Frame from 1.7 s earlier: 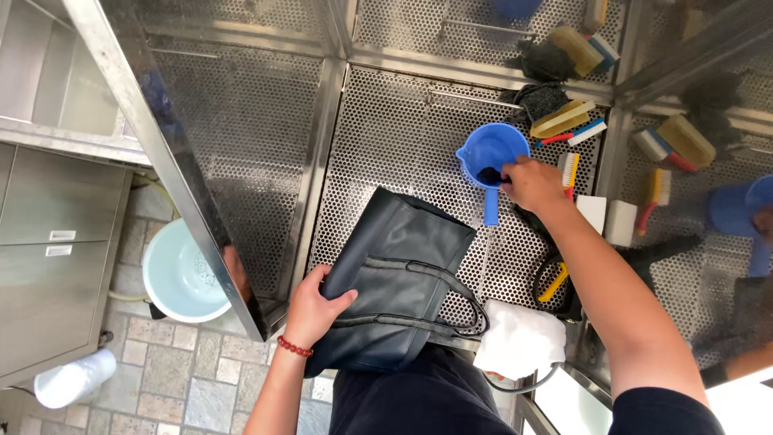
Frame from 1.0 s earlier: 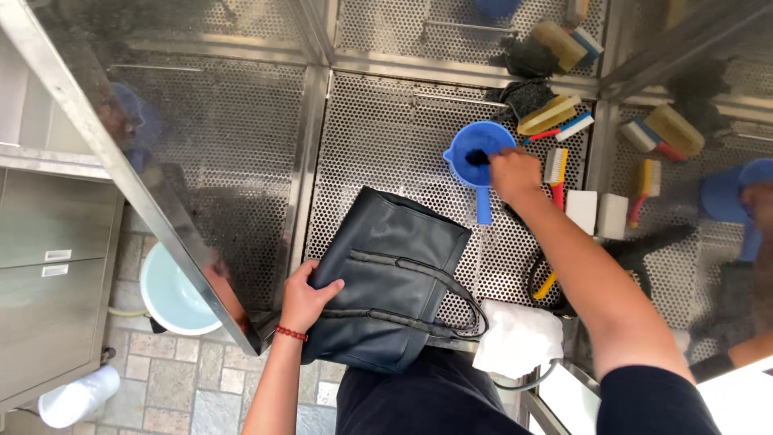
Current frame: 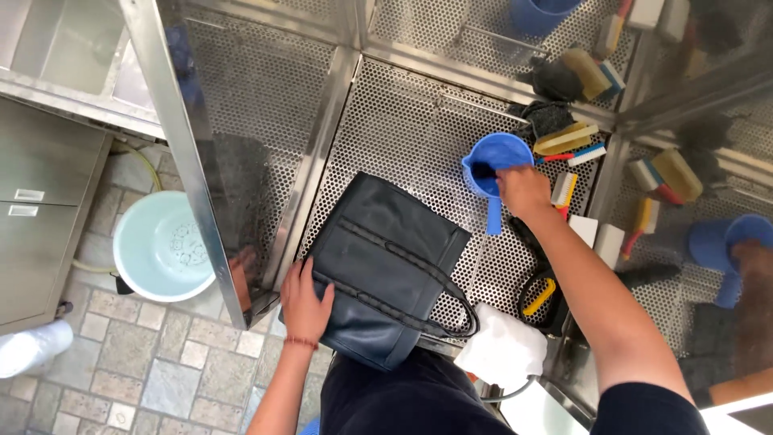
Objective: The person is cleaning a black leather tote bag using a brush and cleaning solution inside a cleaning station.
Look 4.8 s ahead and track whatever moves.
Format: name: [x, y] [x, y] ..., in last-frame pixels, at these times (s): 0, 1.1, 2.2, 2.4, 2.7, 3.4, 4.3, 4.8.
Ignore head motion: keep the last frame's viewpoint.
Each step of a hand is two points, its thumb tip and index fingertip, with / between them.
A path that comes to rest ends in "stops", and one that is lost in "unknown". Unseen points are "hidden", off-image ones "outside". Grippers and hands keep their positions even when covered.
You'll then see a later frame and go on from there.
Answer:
black leather tote bag: [378, 269] [364, 275] [367, 274] [369, 272] [353, 285] [370, 296] [387, 274] [372, 275]
brown wooden-handled brush: [493, 174] [485, 173] [514, 178] [519, 178] [525, 169] [521, 211] [469, 315] [502, 166]
left hand: [333, 285]/[309, 256] [316, 331]/[309, 336] [323, 323]/[302, 307] [326, 321]/[316, 295] [301, 313]/[295, 272] [313, 266]/[324, 251] [342, 200]/[330, 178] [328, 316]/[300, 309]
right hand: [500, 182]/[499, 176] [491, 182]/[491, 174] [515, 196]/[526, 182] [515, 195]/[526, 184] [525, 189]/[536, 177] [506, 222]/[499, 230] [458, 325]/[453, 331] [500, 185]/[511, 180]

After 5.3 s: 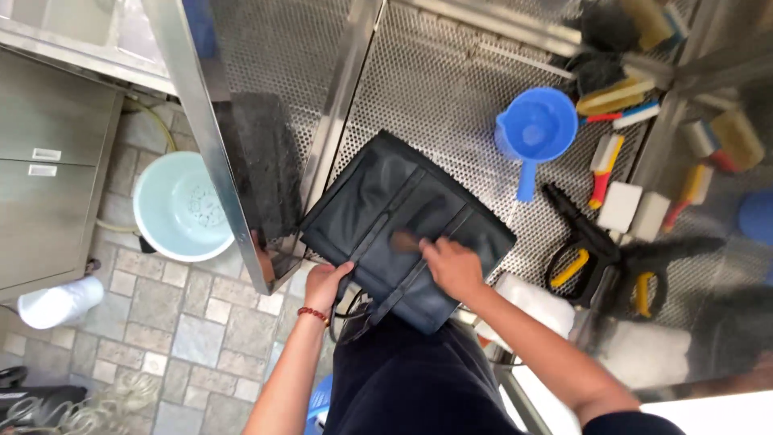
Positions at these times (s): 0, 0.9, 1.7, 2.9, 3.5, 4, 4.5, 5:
black leather tote bag: [405, 230] [406, 232] [410, 238] [415, 246] [413, 242] [414, 250] [411, 250] [407, 244]
brown wooden-handled brush: [415, 244] [447, 207] [419, 255] [414, 257] [436, 207] [437, 222] [450, 204] [455, 217]
left hand: [351, 267]/[336, 270] [358, 276]/[367, 254] [348, 251]/[378, 253] [336, 252]/[381, 256] [347, 253]/[383, 256] [354, 260]/[380, 261] [356, 261]/[376, 263] [355, 262]/[374, 265]
right hand: [441, 244]/[438, 235] [452, 230]/[456, 218] [428, 278]/[421, 262] [431, 267]/[429, 250] [441, 226]/[447, 210] [440, 245]/[442, 234] [450, 221]/[452, 207] [462, 228]/[465, 212]

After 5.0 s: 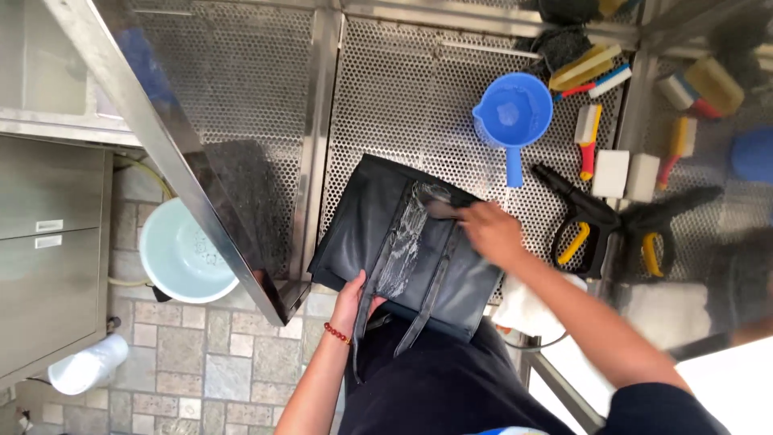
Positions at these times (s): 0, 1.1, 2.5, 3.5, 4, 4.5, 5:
brown wooden-handled brush: [452, 213] [434, 249] [405, 279] [442, 277] [432, 295] [428, 304] [432, 266]
left hand: [362, 272]/[381, 272] [363, 273]/[386, 272] [355, 267]/[386, 267] [346, 264]/[376, 266] [349, 271]/[379, 268] [344, 271]/[372, 270] [350, 266]/[380, 270]
right hand: [461, 222]/[461, 206] [460, 247]/[456, 237] [426, 281]/[420, 264] [451, 287]/[446, 272] [449, 290]/[444, 277] [444, 295]/[440, 286] [457, 257]/[454, 255]

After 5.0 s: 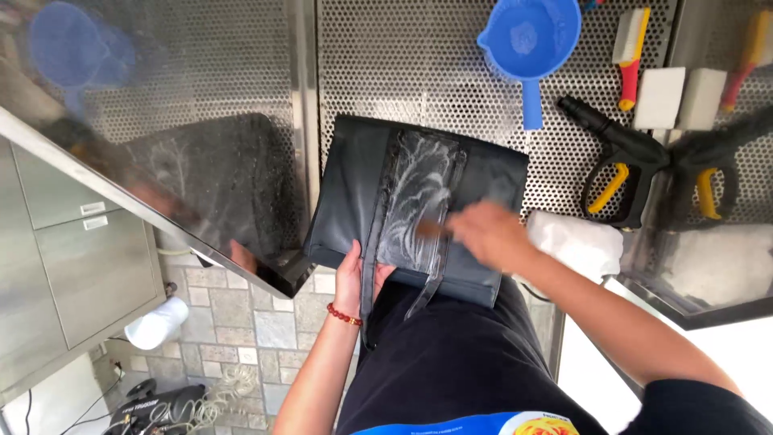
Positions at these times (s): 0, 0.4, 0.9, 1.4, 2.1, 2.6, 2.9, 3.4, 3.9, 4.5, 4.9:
brown wooden-handled brush: [440, 230] [462, 163] [468, 165] [433, 150] [419, 164] [406, 216] [400, 250] [402, 249] [423, 230] [421, 243] [420, 276]
right hand: [467, 219]/[464, 216] [468, 194]/[465, 185] [473, 177]/[471, 164] [451, 158]/[449, 143] [428, 178]/[427, 162] [425, 216]/[422, 206] [424, 240]/[424, 238] [423, 244]/[422, 235] [436, 241]/[434, 230] [438, 254]/[433, 239] [444, 267]/[439, 252]

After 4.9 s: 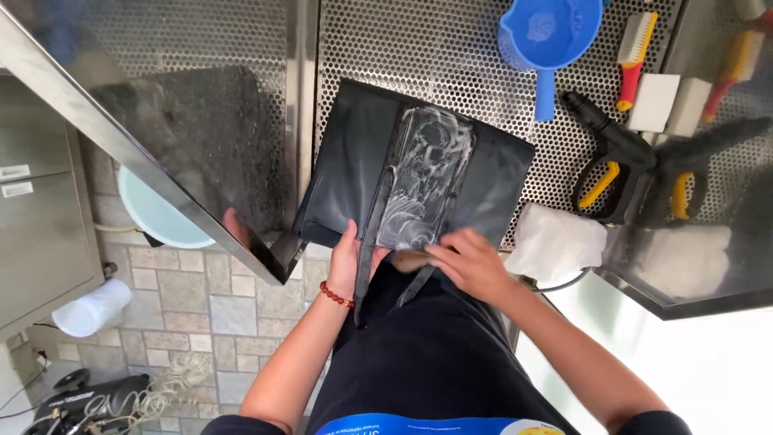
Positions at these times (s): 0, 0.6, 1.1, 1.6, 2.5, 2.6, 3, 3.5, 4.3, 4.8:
brown wooden-handled brush: [419, 259] [459, 174] [479, 150] [473, 130] [427, 130] [431, 157] [423, 175] [417, 163] [406, 221] [429, 226]
right hand: [443, 251]/[440, 234] [474, 184]/[477, 167] [479, 182]/[478, 176] [489, 146]/[492, 131] [441, 144]/[445, 128] [438, 170]/[440, 155] [443, 179]/[446, 164] [434, 169]/[437, 156] [424, 223]/[425, 208] [440, 241]/[440, 225]

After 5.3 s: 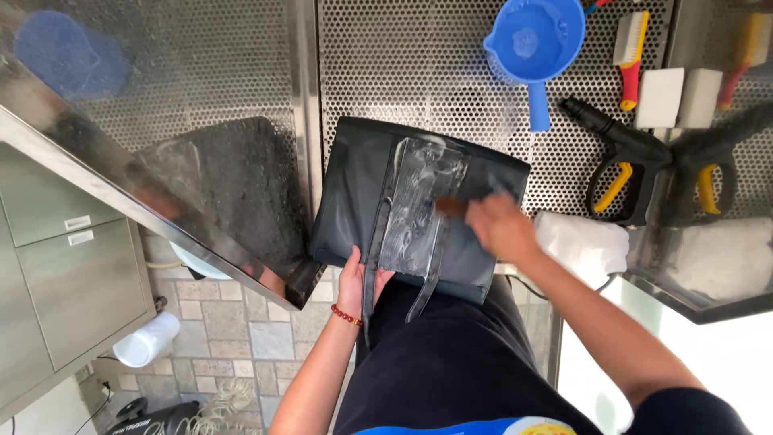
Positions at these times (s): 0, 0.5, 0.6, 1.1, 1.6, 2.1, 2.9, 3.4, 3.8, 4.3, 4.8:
brown wooden-handled brush: [459, 208] [434, 166] [460, 165] [439, 219] [451, 264] [545, 189] [534, 191] stops
white cloth: [582, 248] [582, 248] [582, 248] [582, 248] [582, 248] [582, 248] [556, 268] [431, 153] [410, 216] [436, 169] [407, 272]
right hand: [466, 219]/[469, 212] [450, 174]/[456, 164] [472, 180]/[476, 168] [450, 228]/[450, 214] [461, 273]/[460, 258] [547, 195]/[548, 193] [577, 275]/[575, 253] [415, 156]/[418, 120] [406, 232]/[391, 215] [425, 163]/[428, 134] [413, 270]/[394, 254]

